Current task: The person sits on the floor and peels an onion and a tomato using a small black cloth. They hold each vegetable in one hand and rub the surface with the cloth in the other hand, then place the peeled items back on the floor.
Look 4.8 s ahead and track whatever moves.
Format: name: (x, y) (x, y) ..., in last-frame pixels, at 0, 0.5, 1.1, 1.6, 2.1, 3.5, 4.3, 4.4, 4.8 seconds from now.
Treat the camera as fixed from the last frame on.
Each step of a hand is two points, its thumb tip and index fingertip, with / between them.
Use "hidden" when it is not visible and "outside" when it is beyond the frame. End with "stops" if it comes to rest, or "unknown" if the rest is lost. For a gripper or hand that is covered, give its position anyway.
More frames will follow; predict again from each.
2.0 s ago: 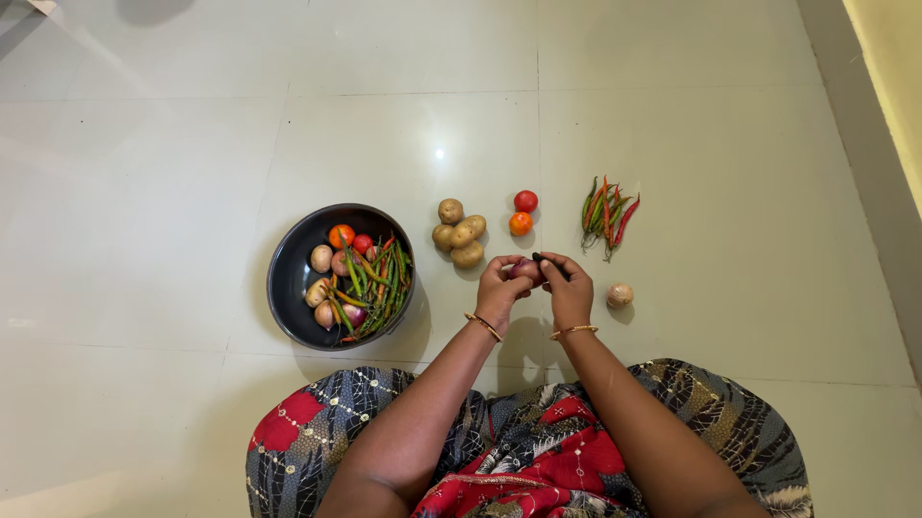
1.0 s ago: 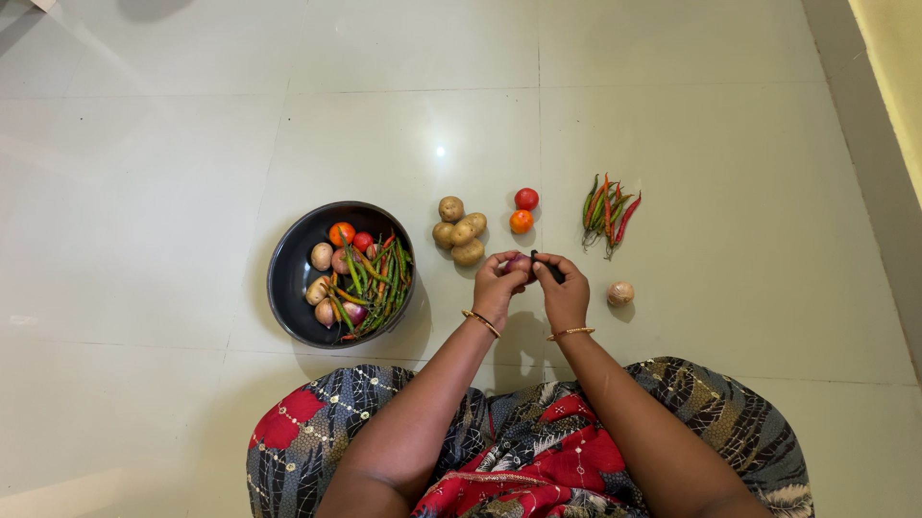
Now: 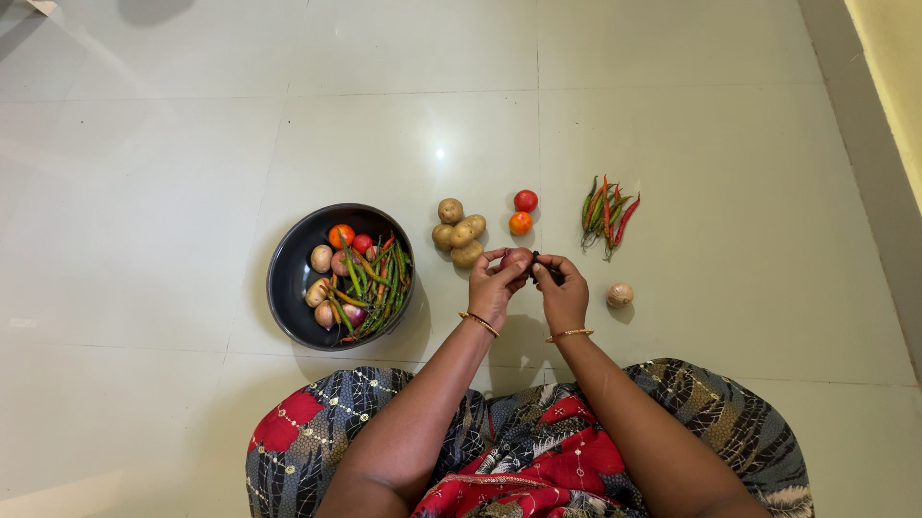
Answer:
small black cloth: (545, 269) (550, 273) (543, 270) (543, 270) (542, 268) (535, 257) stops
right hand: (536, 266)/(537, 261) (556, 259)/(547, 259) (530, 269)/(533, 262) (549, 260)/(542, 258) (532, 266)/(534, 258) (542, 259)/(536, 250) (535, 255)/(525, 250) (526, 259)/(523, 252) (522, 263)/(524, 244)

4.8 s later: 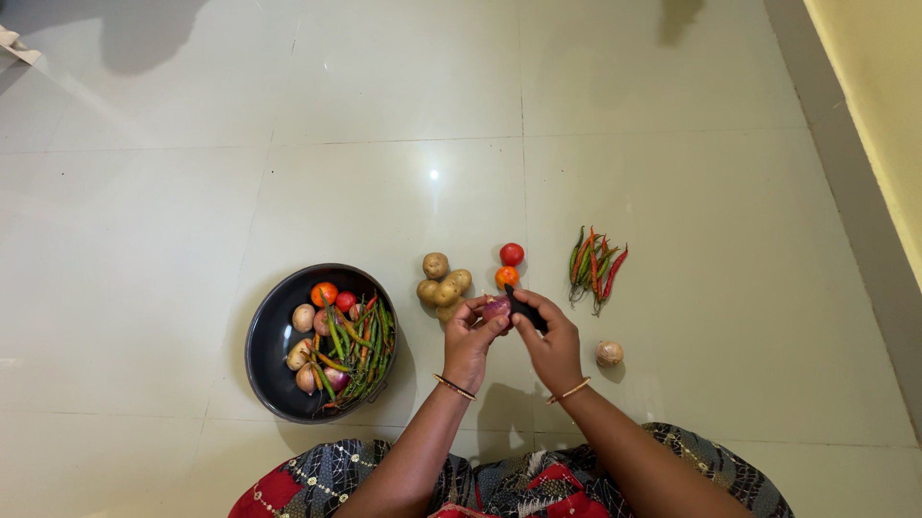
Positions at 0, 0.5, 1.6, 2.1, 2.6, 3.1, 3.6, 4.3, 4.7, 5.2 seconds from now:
right hand: (515, 316)/(518, 295) (512, 315)/(513, 305) (516, 314)/(518, 303) (533, 299)/(523, 295) (515, 315)/(520, 299) (519, 310)/(516, 298) (529, 300)/(519, 298) (525, 302)/(515, 296) (528, 303)/(516, 297) (510, 319)/(506, 302)

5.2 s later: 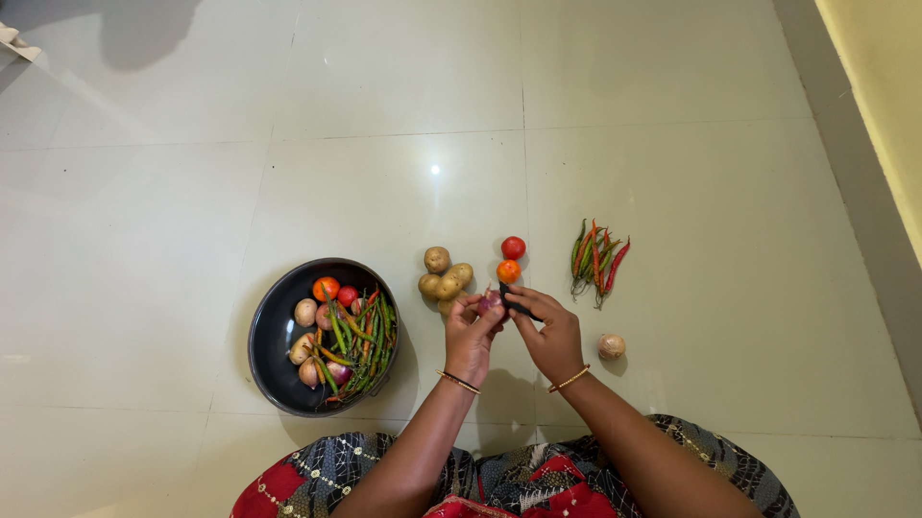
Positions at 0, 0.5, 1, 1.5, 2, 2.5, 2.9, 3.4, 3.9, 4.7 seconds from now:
red onion: (490, 305) (506, 306) (491, 301) (509, 309) (488, 299) (505, 311) (506, 305) (495, 309) (513, 306) (500, 306)
small black cloth: (516, 304) (531, 297) (523, 305) (534, 293) (525, 308) (528, 300) (533, 299) (525, 307) (536, 295) (531, 300)
left hand: (496, 309)/(480, 297) (504, 313)/(490, 296) (493, 306)/(477, 294) (509, 316)/(495, 295) (490, 302)/(470, 293) (511, 317)/(496, 298) (497, 306)/(492, 293) (502, 306)/(498, 293) (520, 322)/(510, 294) (515, 319)/(496, 289)
right hand: (512, 312)/(508, 295) (535, 294)/(521, 294) (513, 310)/(517, 300) (531, 295)/(521, 292) (513, 311)/(513, 305) (522, 303)/(515, 293) (532, 297)/(522, 294) (515, 308)/(512, 298) (537, 293)/(524, 291) (522, 300)/(518, 292)

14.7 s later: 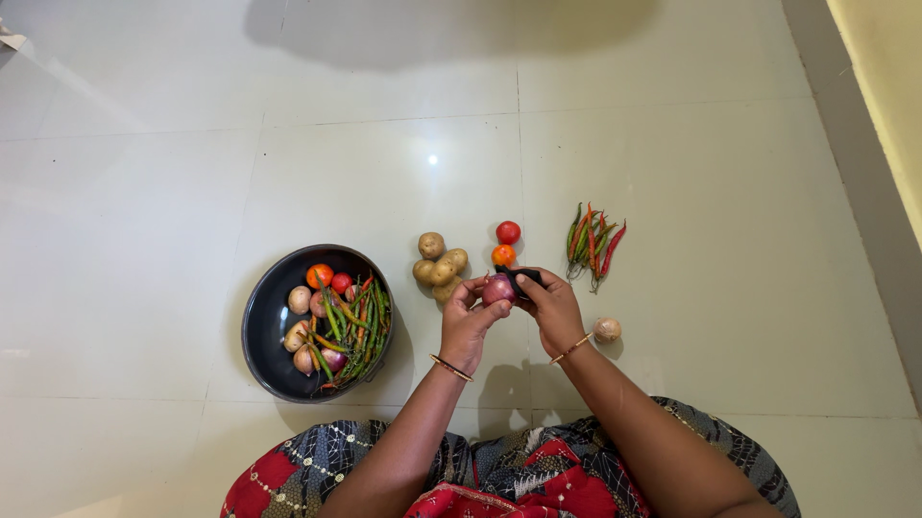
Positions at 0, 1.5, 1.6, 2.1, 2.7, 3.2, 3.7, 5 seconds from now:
red onion: (498, 291) (495, 288) (493, 287) (492, 291) (481, 283) (498, 288) (491, 291) (500, 286)
small black cloth: (524, 279) (525, 278) (523, 279) (518, 284) (507, 286) (518, 275) (498, 277) (512, 272)
left hand: (505, 304)/(490, 281) (497, 296)/(491, 275) (495, 294)/(491, 275) (498, 297)/(495, 274) (487, 290)/(481, 273) (502, 300)/(492, 275) stops
right hand: (522, 276)/(512, 272) (519, 278)/(510, 271) (517, 279)/(509, 271) (513, 285)/(507, 273) (506, 293)/(500, 276) (530, 271)/(508, 275) (511, 290)/(503, 268) (525, 276)/(512, 266)

